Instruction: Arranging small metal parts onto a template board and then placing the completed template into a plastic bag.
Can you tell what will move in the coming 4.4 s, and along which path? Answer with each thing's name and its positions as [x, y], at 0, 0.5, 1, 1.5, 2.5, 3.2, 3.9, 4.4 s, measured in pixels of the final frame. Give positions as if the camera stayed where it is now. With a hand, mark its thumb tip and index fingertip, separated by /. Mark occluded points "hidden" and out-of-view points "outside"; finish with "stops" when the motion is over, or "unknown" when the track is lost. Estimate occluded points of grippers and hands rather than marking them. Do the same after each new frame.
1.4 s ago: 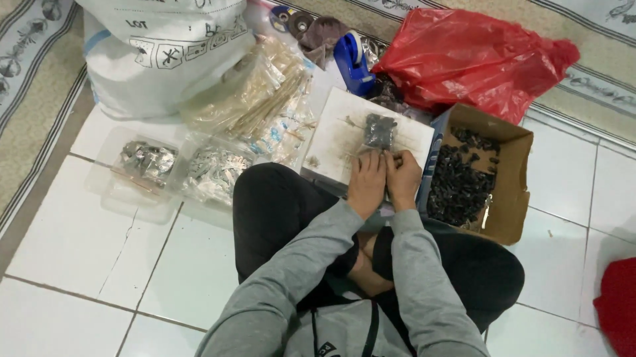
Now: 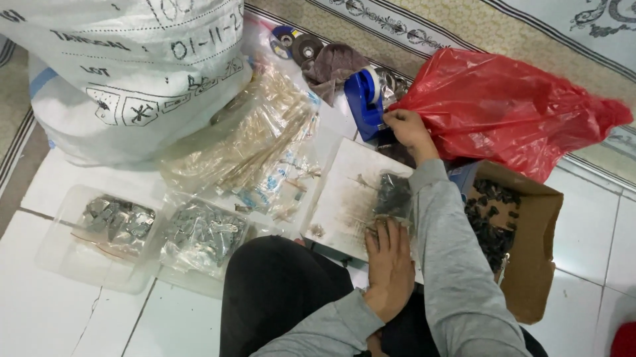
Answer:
small clear plastic bag of dark metal parts: [393, 197] [393, 198] [393, 198] [391, 199] [392, 195] [396, 194] [395, 210] [401, 215]
left hand: [409, 260]/[398, 224] [407, 260]/[398, 223] [409, 261]/[398, 223] [407, 263]/[398, 224] [403, 261]/[393, 223] [401, 250]/[392, 220] [392, 247]/[393, 233] [393, 241]/[397, 230]
right hand: [386, 117]/[384, 118] [390, 122]/[387, 124] [387, 135]/[393, 127] [391, 136]/[396, 127] [392, 214]/[394, 210] [392, 215]/[398, 209] [412, 226]/[409, 221] [409, 265]/[412, 254]

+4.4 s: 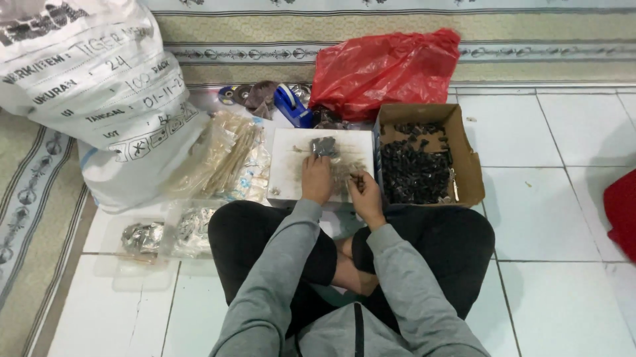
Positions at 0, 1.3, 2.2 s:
small clear plastic bag of dark metal parts: [323, 149] [332, 173] [332, 167]
left hand: [328, 169]/[328, 161] [318, 181]/[305, 164] [323, 169]/[299, 157]
right hand: [350, 182]/[350, 175] [354, 172]/[360, 154] [352, 164]/[363, 150]

